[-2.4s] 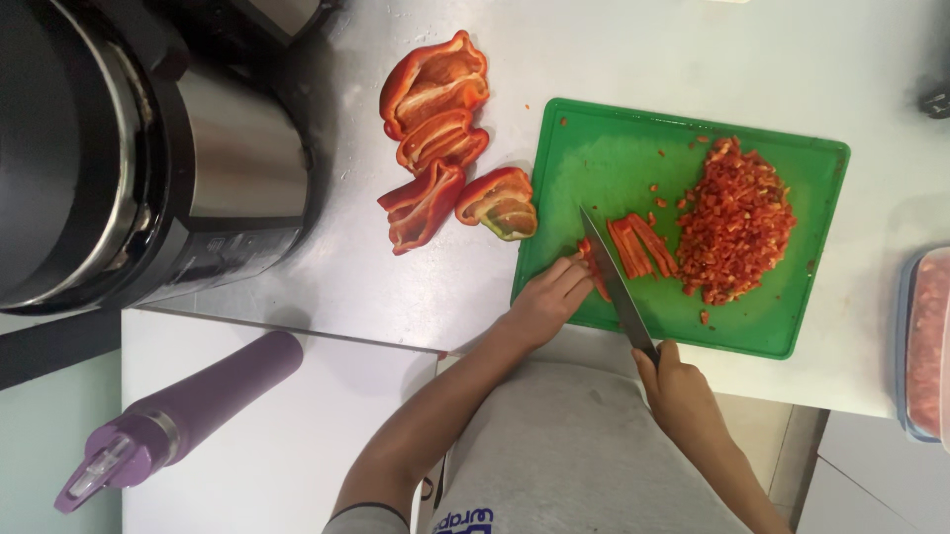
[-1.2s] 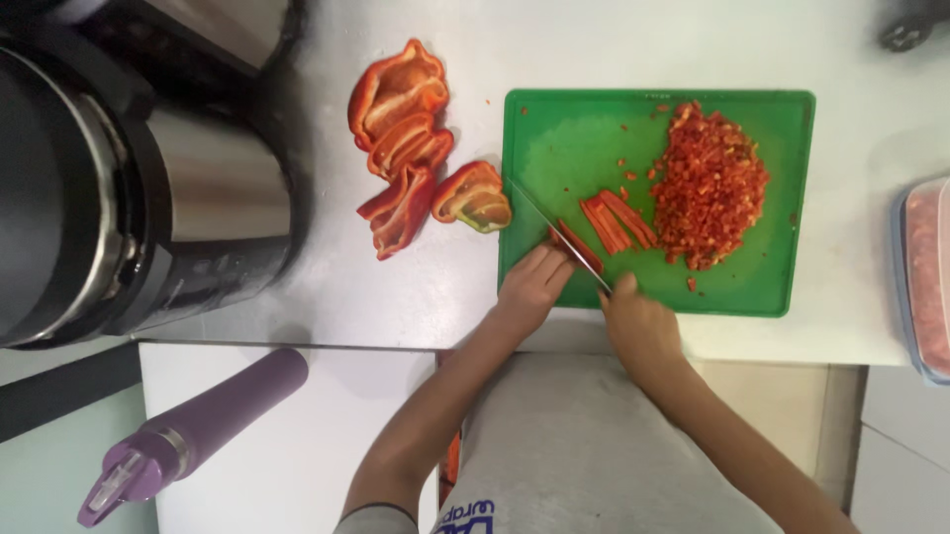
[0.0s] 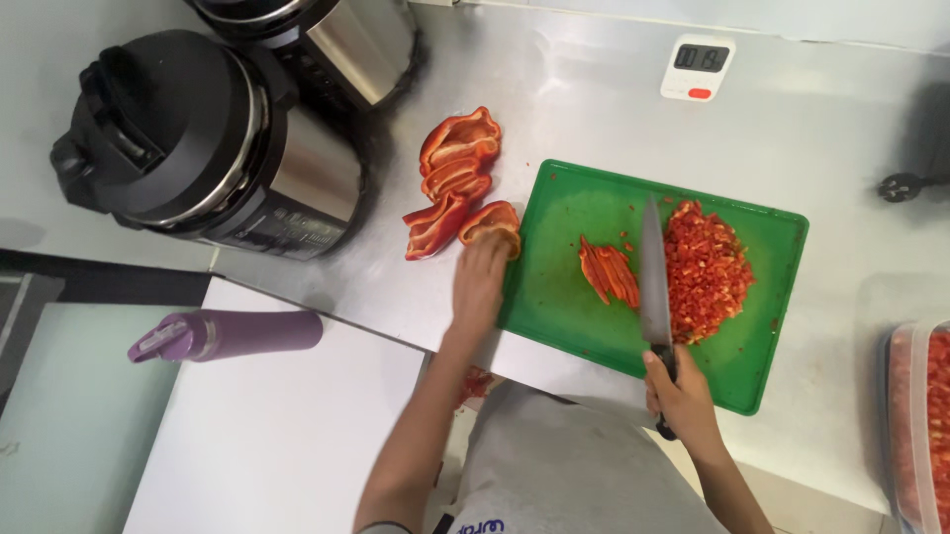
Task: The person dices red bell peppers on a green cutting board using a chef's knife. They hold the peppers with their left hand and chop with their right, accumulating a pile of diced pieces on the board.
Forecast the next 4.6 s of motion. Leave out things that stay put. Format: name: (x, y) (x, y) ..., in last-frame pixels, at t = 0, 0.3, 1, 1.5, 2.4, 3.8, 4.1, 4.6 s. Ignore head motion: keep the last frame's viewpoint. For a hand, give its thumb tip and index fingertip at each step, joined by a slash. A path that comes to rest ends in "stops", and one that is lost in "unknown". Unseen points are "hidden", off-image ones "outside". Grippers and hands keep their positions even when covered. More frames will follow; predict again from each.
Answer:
chef's knife: (656, 314) (629, 306) (570, 303) (574, 314) (578, 305) (567, 254) (582, 300) (566, 292)
red pepper piece with green patch: (491, 228) (498, 222) (511, 266) (544, 281) stops
left hand: (501, 270)/(506, 244) (495, 258)/(500, 233) (480, 299)/(502, 270) (520, 297)/(535, 284) (531, 297)/(548, 279) (527, 297)/(548, 278) (525, 297)/(544, 279) (527, 298)/(545, 285)
right hand: (647, 353)/(653, 368) (625, 349)/(632, 360) (554, 346)/(562, 355) (570, 356)/(586, 354) (577, 344)/(603, 360) (563, 288)/(587, 302) (583, 340)/(607, 359) (568, 325)/(594, 343)

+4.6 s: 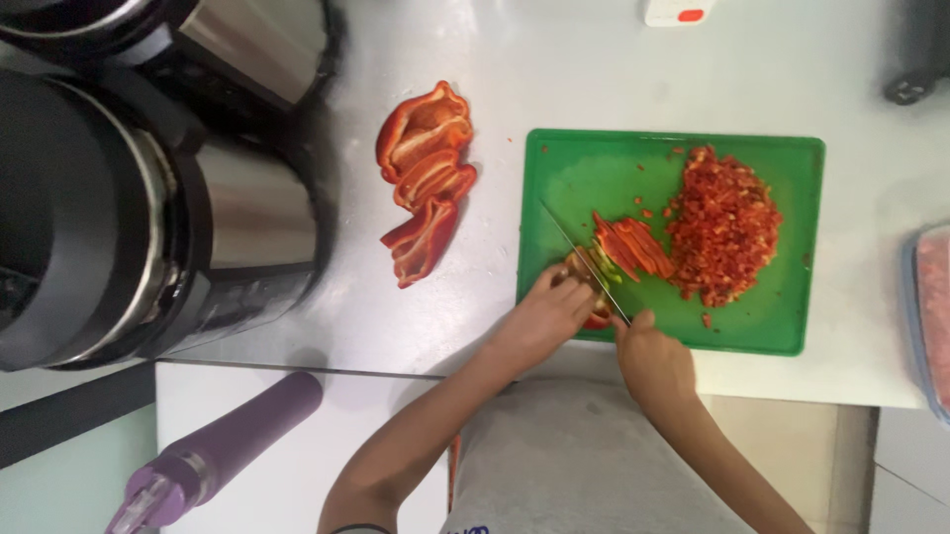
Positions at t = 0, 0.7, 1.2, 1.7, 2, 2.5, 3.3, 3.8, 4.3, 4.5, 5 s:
chef's knife: (601, 286) (611, 285) (606, 291) (608, 288) (612, 304) (605, 293) (613, 294) (607, 311) (588, 281) (607, 297) (600, 307)
right hand: (613, 323)/(645, 336) (625, 333)/(655, 348) (617, 334)/(650, 348) (624, 318)/(653, 329) (624, 340)/(656, 348) (615, 336)/(648, 348) (627, 331)/(657, 336) (618, 346)/(649, 354) (603, 315)/(630, 321) (619, 332)/(648, 329) (615, 349)/(649, 358)

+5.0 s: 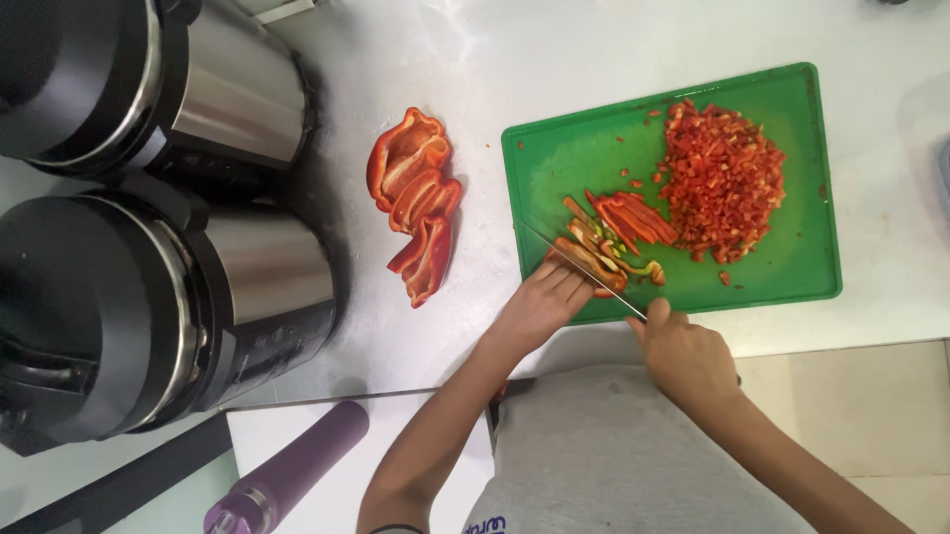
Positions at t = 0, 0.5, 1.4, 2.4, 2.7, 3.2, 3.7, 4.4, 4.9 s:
chef's knife: (606, 288) (590, 264) (597, 290) (598, 270) (592, 282) (597, 280) (599, 268) (590, 278) (597, 272)
right hand: (629, 329)/(666, 332) (611, 302)/(644, 309) (619, 327)/(652, 328) (629, 320)/(661, 318) (614, 316)/(646, 319) (615, 315)/(646, 315) (626, 313)/(658, 312) (607, 306)/(639, 309) (619, 309)/(649, 314)

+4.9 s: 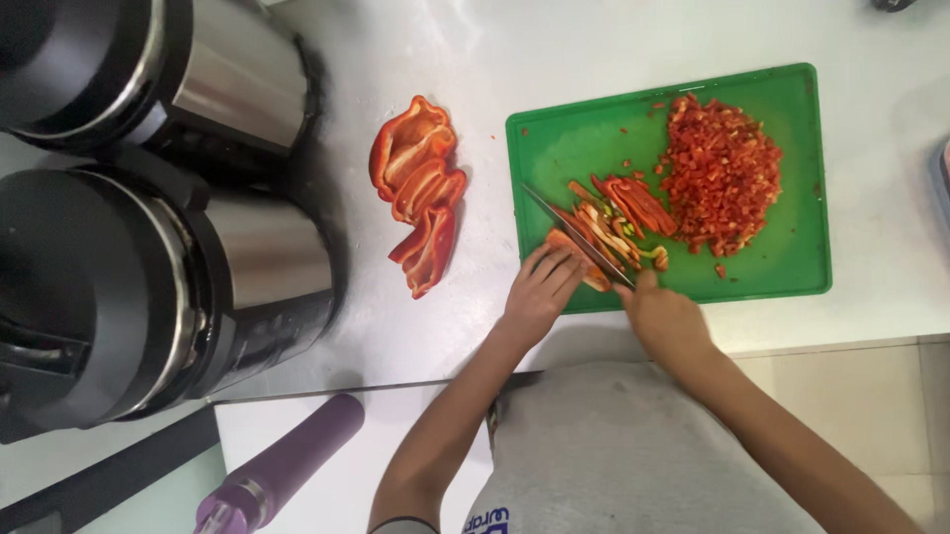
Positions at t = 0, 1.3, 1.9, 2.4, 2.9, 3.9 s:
chef's knife: (600, 258) (597, 276) (607, 268) (600, 271) (588, 264) (587, 275)
right hand: (621, 295)/(651, 299) (605, 306)/(636, 309) (628, 304)/(657, 309) (621, 311)/(654, 316) (603, 298)/(635, 297) (602, 306)/(635, 309)

